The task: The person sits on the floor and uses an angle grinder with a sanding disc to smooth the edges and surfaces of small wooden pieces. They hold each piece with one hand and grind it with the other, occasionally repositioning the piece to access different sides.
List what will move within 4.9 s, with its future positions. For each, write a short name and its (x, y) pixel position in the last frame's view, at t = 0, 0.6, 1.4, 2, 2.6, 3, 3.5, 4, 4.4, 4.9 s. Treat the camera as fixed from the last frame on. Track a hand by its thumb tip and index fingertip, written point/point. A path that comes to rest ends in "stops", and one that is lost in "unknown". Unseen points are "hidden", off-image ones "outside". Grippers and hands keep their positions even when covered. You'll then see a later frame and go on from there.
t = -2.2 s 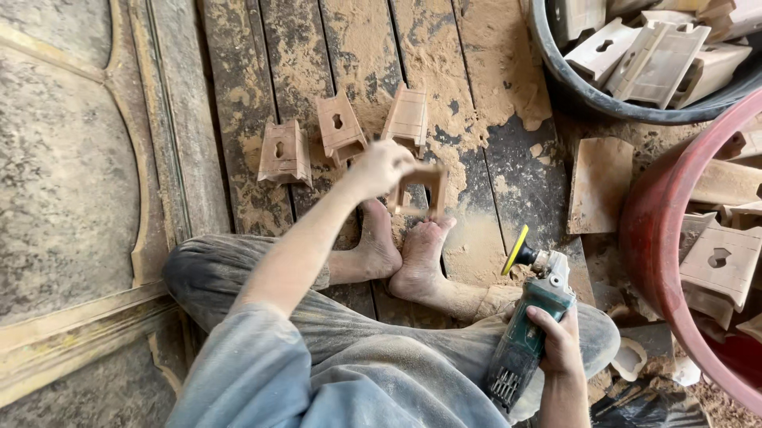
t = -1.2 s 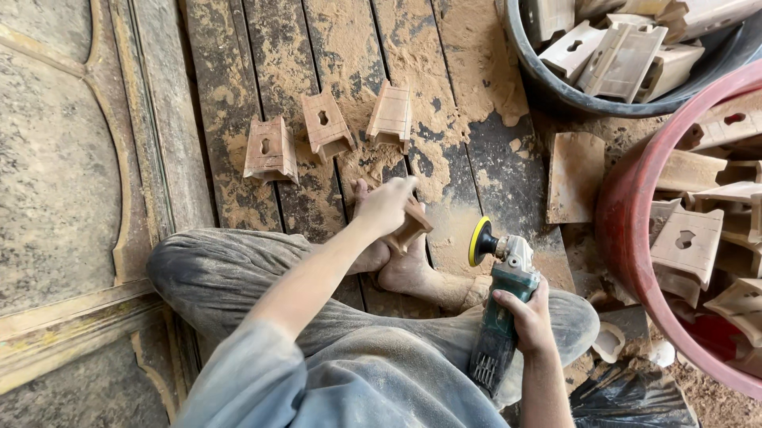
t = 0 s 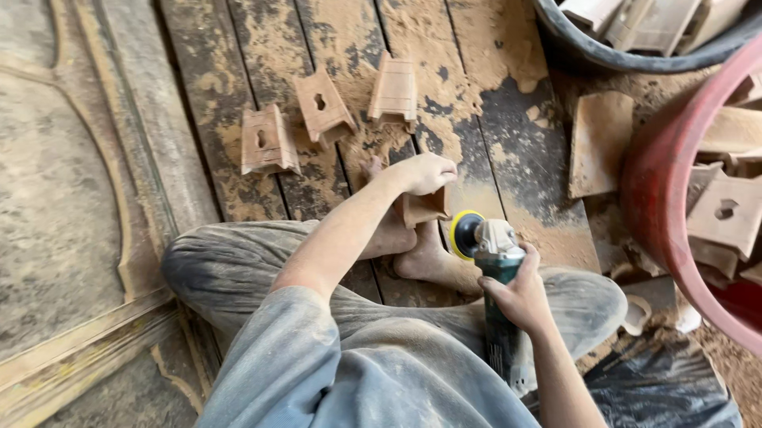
angle grinder with yellow sanding disc: (502, 285) (492, 283) (494, 283) (493, 280) (494, 281) (497, 280) (497, 281) (494, 283) (496, 284) (484, 287)
left hand: (457, 175)/(454, 180) (456, 179)/(453, 184) (460, 181)/(456, 185) (464, 184)/(459, 188) (462, 189)/(458, 193) (460, 190)/(457, 194) (459, 188)/(457, 192) (462, 191)/(459, 194) (461, 189)/(459, 193) (468, 174)/(464, 181)
right hand: (480, 275)/(520, 242) (470, 277)/(504, 243) (472, 278)/(508, 245) (473, 276)/(510, 248) (474, 276)/(510, 248) (478, 272)/(516, 247) (478, 274)/(514, 248) (473, 276)/(509, 246) (477, 279)/(515, 252) (462, 286)/(496, 250)

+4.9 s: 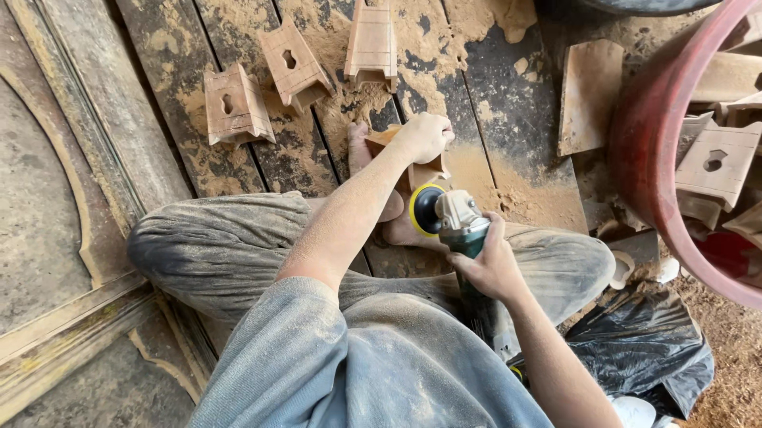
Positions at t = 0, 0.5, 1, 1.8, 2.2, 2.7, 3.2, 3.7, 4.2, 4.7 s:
angle grinder with yellow sanding disc: (472, 252) (468, 251) (472, 254) (480, 253) (471, 249) (468, 250) (521, 267) (506, 271) (490, 260) (488, 249)
hollow tapered wooden piece: (414, 159) (415, 157) (417, 158) (416, 160) (415, 158) (416, 157) (420, 126) (398, 157) (394, 157) (412, 164)
left hand: (452, 134)/(448, 142) (453, 137)/(450, 143) (451, 135)/(448, 141) (452, 135)/(450, 141) (454, 137)/(452, 143) (449, 138)/(447, 145) (399, 113)/(422, 66) (387, 176)/(369, 134) (416, 135)/(415, 119) (445, 142)/(440, 147)
right hand: (449, 252)/(483, 213) (449, 252)/(482, 219) (450, 254)/(485, 220) (459, 251)/(495, 223) (452, 250)/(485, 217) (450, 248)/(481, 215) (504, 254)/(555, 232) (488, 262)/(538, 235) (466, 257)/(505, 219) (469, 245)/(503, 209)

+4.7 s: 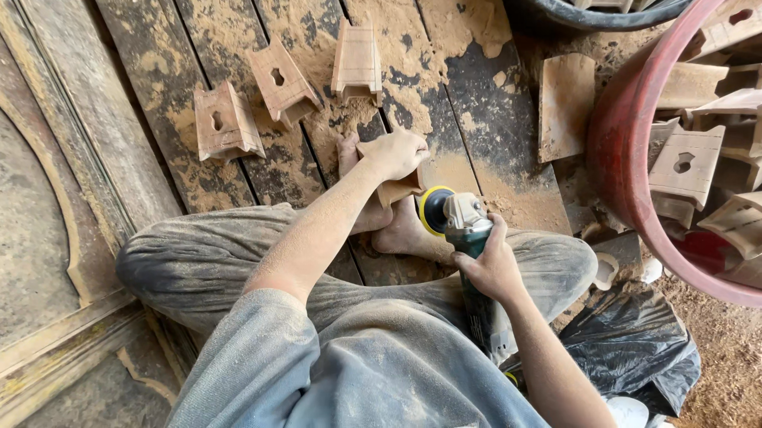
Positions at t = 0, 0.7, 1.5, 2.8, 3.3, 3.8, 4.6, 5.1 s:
angle grinder with yellow sanding disc: (475, 254) (465, 248) (461, 250) (470, 249) (486, 266) (481, 265) (454, 259) (458, 259)
right hand: (456, 251)/(488, 215) (445, 247)/(477, 214) (442, 251)/(472, 218) (449, 242)/(484, 210) (466, 260)/(507, 230) (457, 262)/(496, 226) (429, 262)/(461, 225) (439, 257)/(469, 224)

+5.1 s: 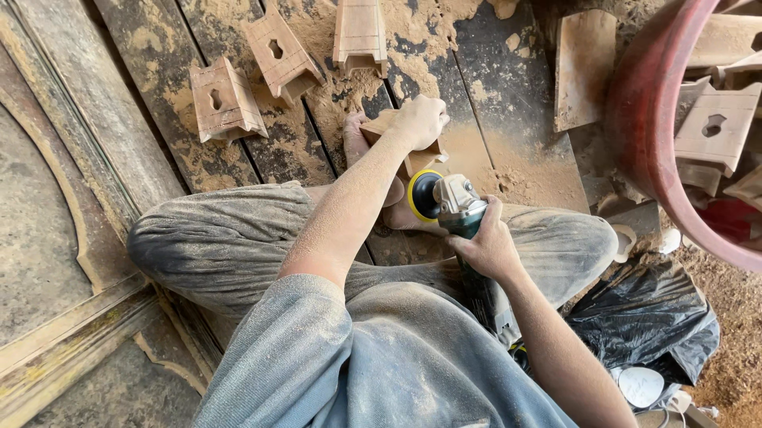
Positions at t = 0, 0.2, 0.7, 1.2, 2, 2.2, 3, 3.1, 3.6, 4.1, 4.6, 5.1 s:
angle grinder with yellow sanding disc: (470, 235) (481, 236) (465, 235) (472, 236) (468, 235) (467, 236) (501, 247) (498, 247) (487, 238) (479, 225) stops
hollow tapered wooden piece: (410, 145) (409, 145) (409, 144) (408, 144) (408, 141) (408, 140) (406, 124) (399, 140) (398, 147) (398, 152) stops
left hand: (445, 115)/(441, 121) (444, 116)/(440, 123) (447, 118)/(442, 123) (446, 120)/(441, 125) (446, 120)/(441, 125) (448, 122)/(442, 125) (379, 117)/(386, 105) (374, 130)/(382, 115) (429, 119)/(427, 122) (430, 128)/(427, 131) stops
right hand: (451, 234)/(482, 199) (459, 236)/(496, 202) (446, 236)/(476, 201) (452, 237)/(485, 203) (447, 235)/(480, 202) (447, 237)/(479, 203) (481, 240)/(523, 211) (480, 239)/(519, 210) (469, 232)/(504, 199) (456, 224)/(489, 186) stops

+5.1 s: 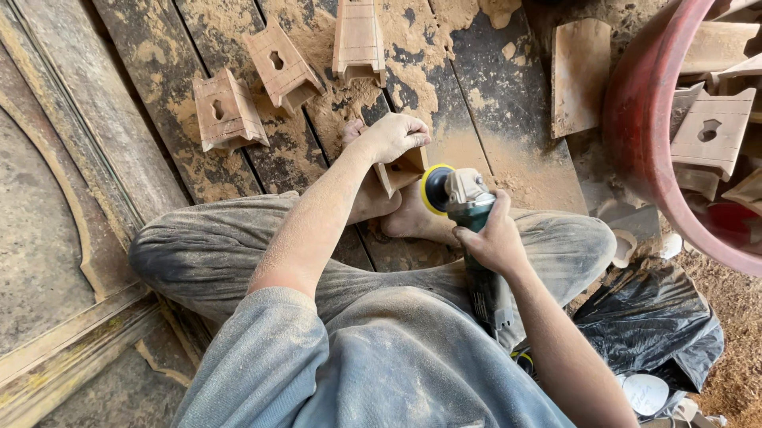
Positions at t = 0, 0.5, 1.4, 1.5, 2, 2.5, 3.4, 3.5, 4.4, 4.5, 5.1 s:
angle grinder with yellow sanding disc: (479, 231) (475, 232) (489, 237) (498, 242) (478, 242) (466, 238) (465, 240) (465, 240) (468, 238) (466, 237) (513, 255)
hollow tapered wooden piece: (400, 163) (400, 163) (403, 160) (408, 155) (412, 150) (415, 150) (414, 152) (415, 152) (412, 153) (413, 151) (418, 130)
left hand: (429, 140)/(427, 144) (432, 141)/(431, 144) (433, 133)/(428, 140) (437, 124)/(431, 132) (441, 120)/(434, 127) (442, 120)/(437, 128) (444, 123)/(437, 131) (445, 123)/(437, 131) (443, 124)/(437, 132) (442, 125)/(434, 133) (412, 127)/(425, 110)
right hand: (458, 228)/(490, 193) (456, 229)/(489, 195) (470, 231)/(509, 199) (479, 235)/(519, 206) (455, 245)/(488, 204) (443, 238)/(476, 201) (444, 240)/(475, 204) (444, 239)/(477, 205) (448, 236)/(481, 202) (447, 239)/(478, 204) (494, 248)/(536, 219)

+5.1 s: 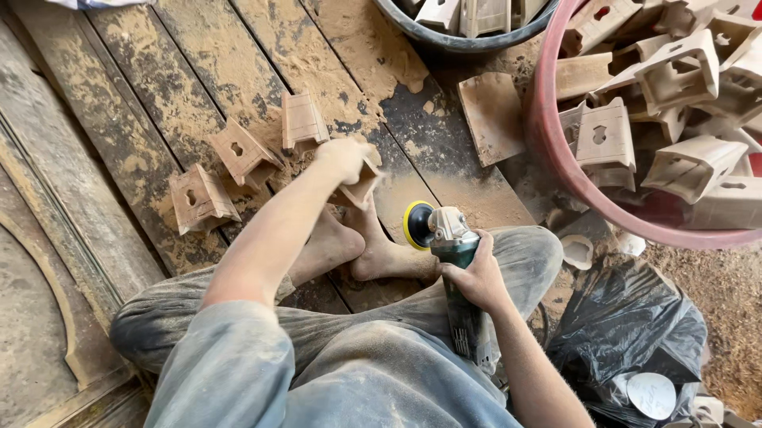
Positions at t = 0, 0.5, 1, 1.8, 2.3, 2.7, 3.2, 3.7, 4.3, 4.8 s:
angle grinder with yellow sanding disc: (460, 267) (443, 264) (433, 258) (419, 248) (422, 248) (419, 246) (424, 248) (419, 246) (448, 260) (434, 261)
hollow tapered wooden piece: (360, 181) (344, 204) (346, 208) (347, 208) (348, 207) (347, 207) (351, 208) (352, 210) (351, 197) (361, 199)
left hand: (353, 179)/(362, 164) (331, 210)/(327, 199) (367, 176)/(362, 188) (369, 180)/(367, 184) (371, 180)/(369, 184) (368, 179)/(368, 184) (376, 179)/(375, 184) (379, 182)/(378, 187) (365, 164)/(365, 172) (378, 163)/(377, 174)
right hand: (439, 264)/(472, 232) (425, 262)/(454, 227) (415, 256)/(440, 218) (400, 250)/(422, 215) (404, 248)/(428, 215) (403, 249)/(426, 214) (409, 247)/(432, 214) (401, 247)/(425, 213) (429, 257)/(462, 227) (416, 260)/(442, 224)

